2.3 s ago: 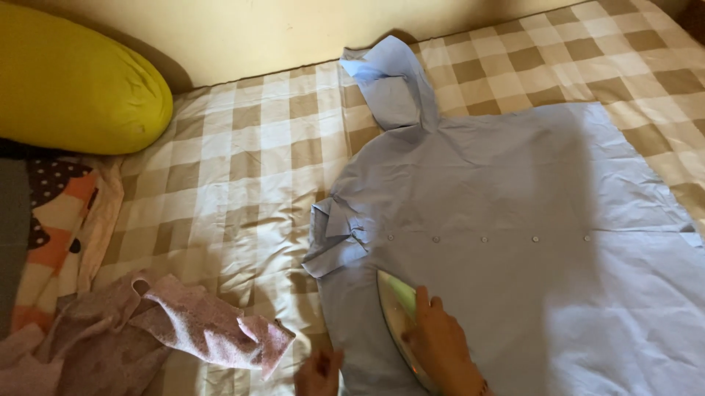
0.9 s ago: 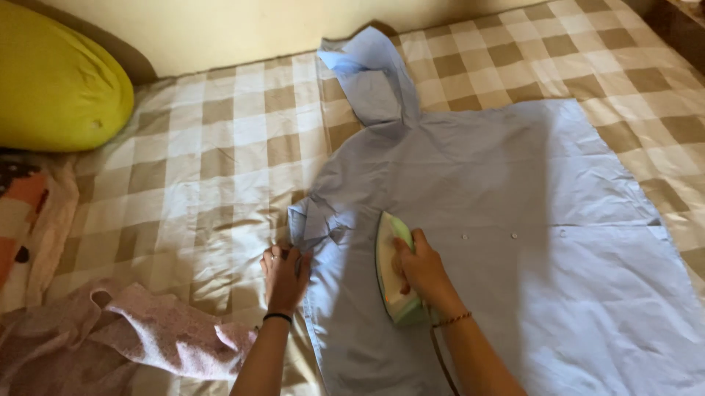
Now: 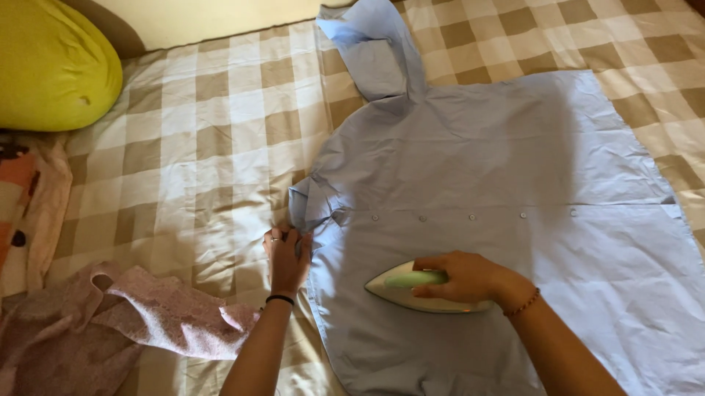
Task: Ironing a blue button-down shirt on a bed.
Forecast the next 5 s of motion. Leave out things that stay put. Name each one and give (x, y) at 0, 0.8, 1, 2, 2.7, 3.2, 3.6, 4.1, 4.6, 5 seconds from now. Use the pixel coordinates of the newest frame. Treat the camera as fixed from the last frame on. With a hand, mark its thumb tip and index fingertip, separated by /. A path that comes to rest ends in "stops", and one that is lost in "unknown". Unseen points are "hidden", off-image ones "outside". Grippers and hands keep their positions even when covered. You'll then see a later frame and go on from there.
green and white clothes iron: (430, 287) (430, 298) (444, 296) (445, 299) (546, 304) (449, 305) (468, 295) (435, 297) (427, 295) (420, 296)
right hand: (413, 299)/(410, 271) (428, 312)/(417, 281) (440, 311)/(431, 279) (439, 314)/(430, 284) (540, 313)/(534, 277) (452, 322)/(448, 294) (468, 311)/(463, 281) (435, 318)/(430, 292) (425, 314)/(424, 288) (419, 313)/(415, 286)

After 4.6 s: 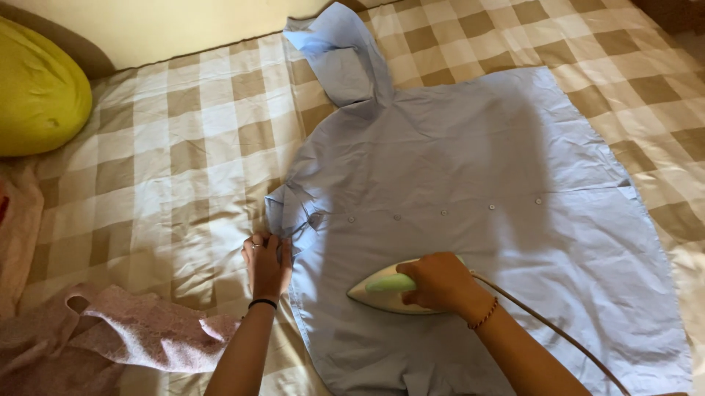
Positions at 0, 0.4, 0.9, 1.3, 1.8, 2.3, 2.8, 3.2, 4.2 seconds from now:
green and white clothes iron: (408, 287) (402, 289) (402, 286) (405, 288) (419, 286) (432, 286) (473, 259) (453, 265) (498, 270)
right hand: (407, 305)/(405, 281) (401, 305)/(397, 280) (400, 304)/(396, 278) (403, 305)/(398, 280) (418, 304)/(415, 279) (430, 303)/(427, 277) (458, 253)/(475, 241) (444, 235)/(457, 234) (493, 237)/(504, 246)

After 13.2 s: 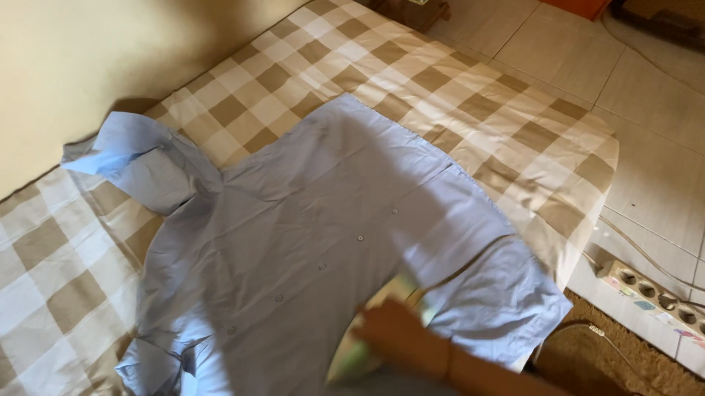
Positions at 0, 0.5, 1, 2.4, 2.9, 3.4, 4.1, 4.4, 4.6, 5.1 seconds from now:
green and white clothes iron: (374, 332) (493, 225) (387, 377) outside outside outside outside outside outside (430, 394)
right hand: (377, 337)/(369, 328) (486, 235)/(478, 211) (400, 372)/(398, 345) outside outside outside/(360, 393) outside outside/(359, 386) outside/(402, 379) (416, 388)/(424, 351)

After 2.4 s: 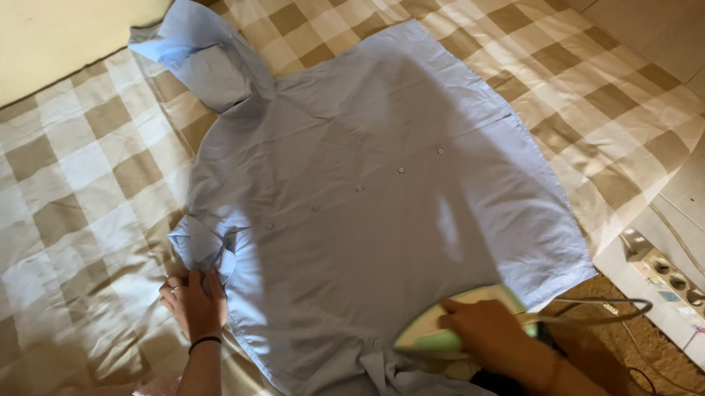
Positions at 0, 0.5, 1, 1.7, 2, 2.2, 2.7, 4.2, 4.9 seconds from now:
green and white clothes iron: (463, 327) (418, 322) (403, 318) (446, 346) (395, 316) (440, 331) (448, 310) (499, 292) (541, 295)
right hand: (462, 341)/(443, 325) (406, 344)/(402, 304) (391, 331)/(382, 296) (436, 357)/(423, 318) (387, 326)/(383, 289) (426, 340)/(424, 292) (436, 302)/(451, 273) (485, 272)/(511, 248) (531, 280)/(566, 264)

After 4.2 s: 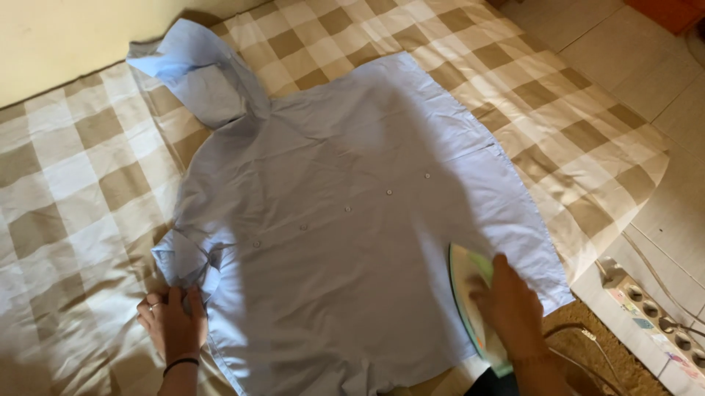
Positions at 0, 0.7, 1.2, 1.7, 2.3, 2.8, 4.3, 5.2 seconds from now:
green and white clothes iron: (484, 308) (524, 312) (529, 311) (536, 228) (489, 237) (323, 290) (310, 298) (374, 268)
left hand: (195, 289)/(183, 296) (197, 288)/(185, 296) (193, 289)/(182, 297) (194, 290)/(183, 294) (190, 294)/(181, 300) (183, 293)/(173, 296) stops
right hand: (470, 288)/(495, 265) (514, 297)/(546, 281) (519, 278)/(548, 275) (528, 204)/(559, 195) (477, 230)/(486, 213) (294, 315)/(301, 292) (270, 324)/(290, 303) (344, 297)/(344, 284)

